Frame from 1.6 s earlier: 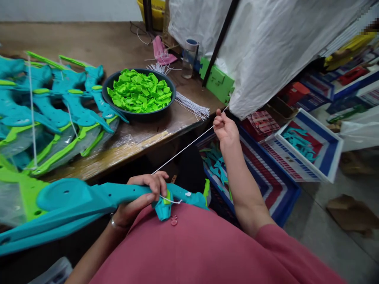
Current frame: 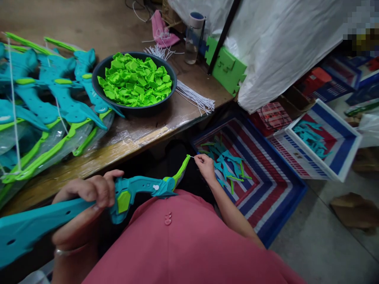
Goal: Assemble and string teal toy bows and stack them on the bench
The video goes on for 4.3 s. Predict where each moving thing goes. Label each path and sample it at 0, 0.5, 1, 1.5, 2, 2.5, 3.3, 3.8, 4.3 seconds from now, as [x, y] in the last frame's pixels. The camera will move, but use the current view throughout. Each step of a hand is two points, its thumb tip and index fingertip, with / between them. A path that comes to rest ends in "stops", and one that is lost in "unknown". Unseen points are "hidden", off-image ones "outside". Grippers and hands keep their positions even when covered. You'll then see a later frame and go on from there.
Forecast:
teal and green toy bow: [123, 196] [125, 196] [123, 196] [123, 197] [132, 195] [124, 209] [92, 267] hidden hidden
white bowstring: [193, 157] [193, 156] [192, 157] [192, 156] [190, 159] [213, 162] [82, 162] hidden hidden
left hand: [103, 207]/[91, 201] [105, 209]/[94, 205] [105, 208]/[94, 203] [103, 209]/[93, 204] [121, 198]/[106, 175] unknown
right hand: [196, 157]/[194, 160] [196, 155]/[193, 158] [195, 155]/[192, 158] [191, 154]/[192, 157] [189, 157]/[190, 156] [211, 155]/[212, 160] [95, 162]/[69, 160] unknown

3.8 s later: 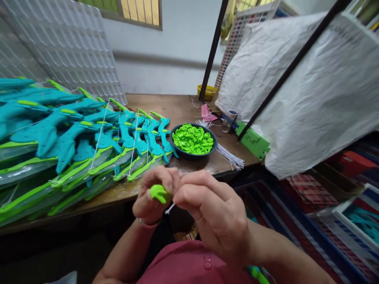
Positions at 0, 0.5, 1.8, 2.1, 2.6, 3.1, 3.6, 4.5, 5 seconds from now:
teal and green toy bow: [159, 194] [163, 201] [191, 221] [188, 221] [192, 226] [194, 227] [196, 229] [192, 235] [193, 235]
white bowstring: [171, 207] [168, 201] [206, 195] [202, 200] [210, 210] [200, 191] [201, 187] [201, 207] [205, 212]
left hand: [150, 193]/[167, 194] [156, 200]/[168, 201] [193, 175]/[200, 171] [196, 180]/[196, 185] [199, 183]/[199, 186] [197, 179]/[196, 184] [200, 183]/[200, 188] [197, 190]/[196, 197] [198, 190]/[197, 199]
right hand: [185, 198]/[174, 206] [176, 198]/[166, 207] [226, 163]/[220, 161] [208, 182]/[200, 183] [201, 183]/[196, 183] [206, 189]/[194, 182] [200, 186]/[201, 188] [201, 189]/[199, 197] [201, 190]/[200, 195]

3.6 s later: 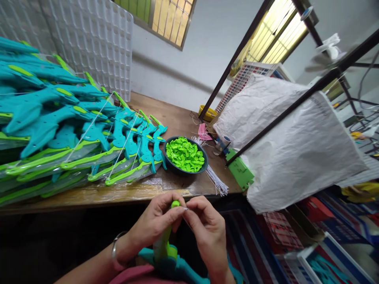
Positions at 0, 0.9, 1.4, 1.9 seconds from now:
teal and green toy bow: [171, 263] [165, 271] stops
white bowstring: [186, 211] [182, 235] [185, 242] [181, 235]
left hand: [186, 207]/[184, 212] [182, 215]/[178, 222] stops
right hand: [186, 210]/[185, 212] [186, 214]/[182, 223] [186, 215]/[183, 221] [188, 217]/[184, 224]

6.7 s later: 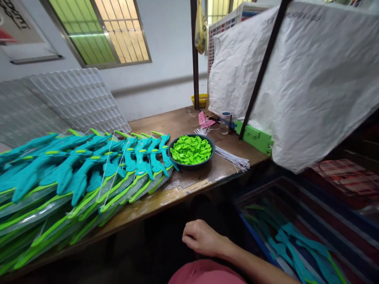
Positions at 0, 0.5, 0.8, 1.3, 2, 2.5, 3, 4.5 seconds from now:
teal and green toy bow: hidden outside [145, 251] [200, 201] [190, 202] [174, 197] [174, 200] [187, 216]
small green plastic cap: hidden hidden hidden hidden hidden hidden [192, 155] [190, 225]
right hand: [186, 238]/[187, 245] [180, 241]/[182, 251] [194, 229]/[193, 226] [201, 220]/[198, 197] [200, 211]/[197, 210] [193, 156]/[194, 154] [192, 156]/[190, 153] [193, 220]/[192, 198]

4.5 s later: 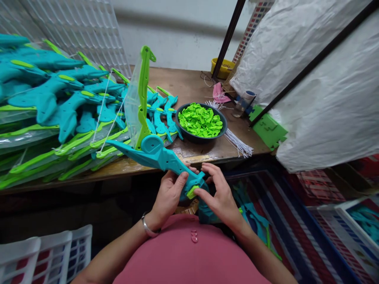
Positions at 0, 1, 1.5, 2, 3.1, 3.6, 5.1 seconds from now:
teal and green toy bow: [192, 184] [194, 186] [188, 198] [180, 188] [185, 179] [187, 180] [187, 186]
small green plastic cap: hidden hidden hidden hidden [191, 175] [193, 177] [190, 193]
left hand: [187, 172]/[190, 167] [193, 195]/[192, 183] [188, 206]/[191, 188] [174, 182]/[174, 180] [182, 174]/[181, 172] [183, 177]/[182, 173] [187, 193]/[189, 184]
right hand: [197, 188]/[200, 168] [197, 192]/[198, 179] [189, 192]/[182, 174] [202, 129]/[204, 127] [193, 183]/[188, 180] [193, 183]/[195, 182] [186, 194]/[190, 183]

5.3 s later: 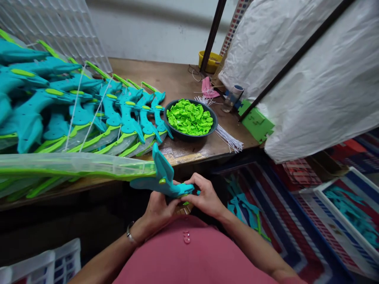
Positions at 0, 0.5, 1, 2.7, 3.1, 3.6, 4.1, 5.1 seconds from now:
teal and green toy bow: [181, 189] [185, 194] [173, 203] hidden [177, 205] [175, 202] [188, 198] [193, 197]
white bowstring: hidden hidden [226, 141] [197, 175] [208, 175] [223, 180] [261, 180] [221, 191]
left hand: [181, 196]/[184, 190] [181, 190]/[180, 182] [171, 201]/[170, 191] unknown
right hand: [179, 197]/[184, 189] [188, 208]/[187, 194] [228, 147]/[229, 149] [214, 148]/[212, 150] [245, 145]/[245, 148] [283, 153]/[282, 159] [271, 184]/[267, 182] [219, 188]/[219, 190]

